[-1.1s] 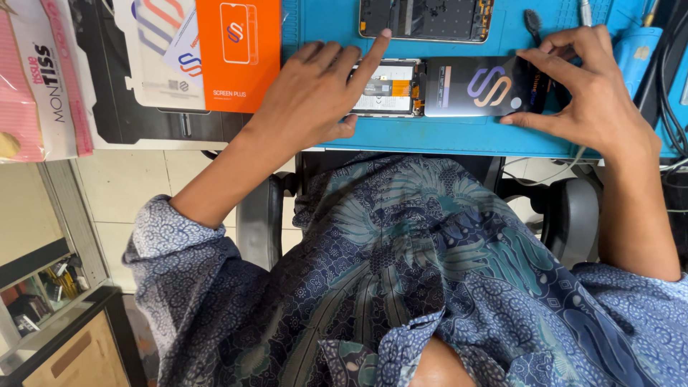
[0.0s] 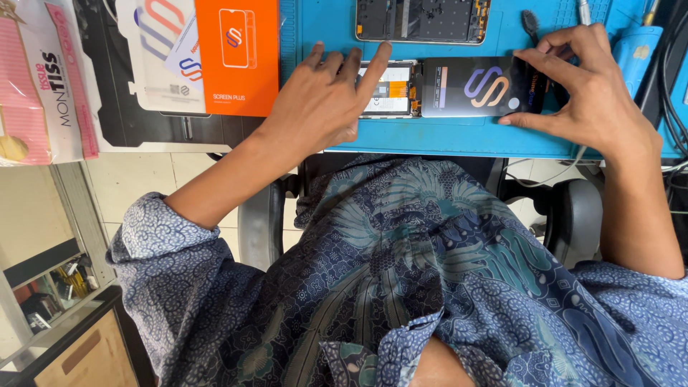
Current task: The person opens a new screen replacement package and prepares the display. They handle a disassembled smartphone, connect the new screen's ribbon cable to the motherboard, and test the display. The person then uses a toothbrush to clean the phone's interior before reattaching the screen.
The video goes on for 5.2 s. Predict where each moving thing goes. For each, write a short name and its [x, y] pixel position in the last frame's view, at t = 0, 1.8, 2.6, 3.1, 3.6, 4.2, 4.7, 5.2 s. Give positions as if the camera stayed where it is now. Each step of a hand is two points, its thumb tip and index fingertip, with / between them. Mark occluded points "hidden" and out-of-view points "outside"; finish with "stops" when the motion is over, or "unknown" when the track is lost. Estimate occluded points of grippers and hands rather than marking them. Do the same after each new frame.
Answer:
disassembled smartphone body with exposed battery: [365, 89] [384, 146] [418, 171] [446, 164] [457, 147] [424, 121] [422, 101] [417, 101]
black replacement screen with logo film: [484, 87] [504, 76] [517, 71] [534, 50] [516, 20] outside outside outside
left hand: [344, 124]/[380, 39] [380, 102]/[413, 124] [428, 90]/[489, 136] [459, 68]/[530, 102] [453, 56]/[525, 72] [386, 14]/[476, 22] outside outside
right hand: [510, 128]/[522, 57] [563, 96]/[535, 12] [541, 81]/[500, 35] [536, 66]/[512, 32] [526, 61]/[517, 41] unknown

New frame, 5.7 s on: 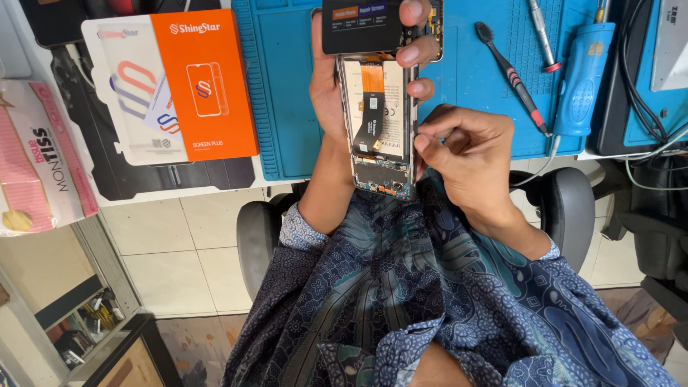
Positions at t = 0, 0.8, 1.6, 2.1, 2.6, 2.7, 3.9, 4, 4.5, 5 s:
disassembled smartphone body with exposed battery: [377, 123] [377, 116] [390, 98] [391, 99] [393, 98] [394, 98] [374, 114] stops
black replacement screen with logo film: [362, 10] [358, 12] [368, 22] [372, 24] [378, 23] [378, 22] [357, 12] stops
left hand: [315, 16]/[394, 7] [314, 20]/[385, 13] [313, 33]/[406, 26] [315, 44]/[406, 29] [319, 45]/[411, 28] [320, 45]/[412, 27] [311, 20]/[391, 8] [312, 17]/[391, 7] [311, 17]/[389, 9] [315, 23]/[394, 10]
right hand: [419, 136]/[418, 135] [417, 131]/[418, 127] [389, 151]/[409, 106] [383, 149]/[388, 110] [385, 147]/[390, 107] [385, 146]/[390, 107] [434, 124]/[419, 113] [430, 124]/[420, 113] [418, 131]/[414, 118] [418, 133]/[418, 119]

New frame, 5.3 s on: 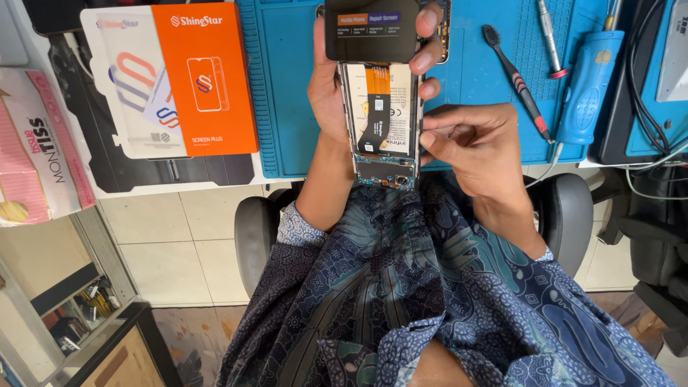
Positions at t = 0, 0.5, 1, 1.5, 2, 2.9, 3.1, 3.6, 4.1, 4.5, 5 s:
disassembled smartphone body with exposed battery: [382, 118] [381, 119] [381, 119] [382, 120] [382, 121] [382, 122] [382, 122] [396, 125] [362, 169] [341, 150] [338, 131]
black replacement screen with logo film: [370, 14] [371, 13] [372, 12] [373, 11] [373, 12] [374, 13] [374, 13] [408, 15] [461, 87] [463, 104] [458, 109]
left hand: [321, 19]/[406, 16] [318, 24]/[409, 15] [317, 22]/[405, 16] [319, 27]/[408, 19] [320, 28]/[408, 20] [319, 29]/[413, 25] [322, 26]/[413, 25] [344, 32]/[438, 37] [400, 88]/[455, 120] [403, 87]/[427, 134] [409, 73]/[363, 92]
right hand: [425, 133]/[425, 120] [424, 132]/[424, 120] [424, 131]/[423, 119] [424, 132]/[423, 120] [423, 133]/[423, 122] [423, 133]/[422, 122] [423, 133]/[422, 122] [454, 124]/[444, 113] [502, 107]/[464, 36] [479, 134]/[456, 69] [464, 141]/[453, 75]

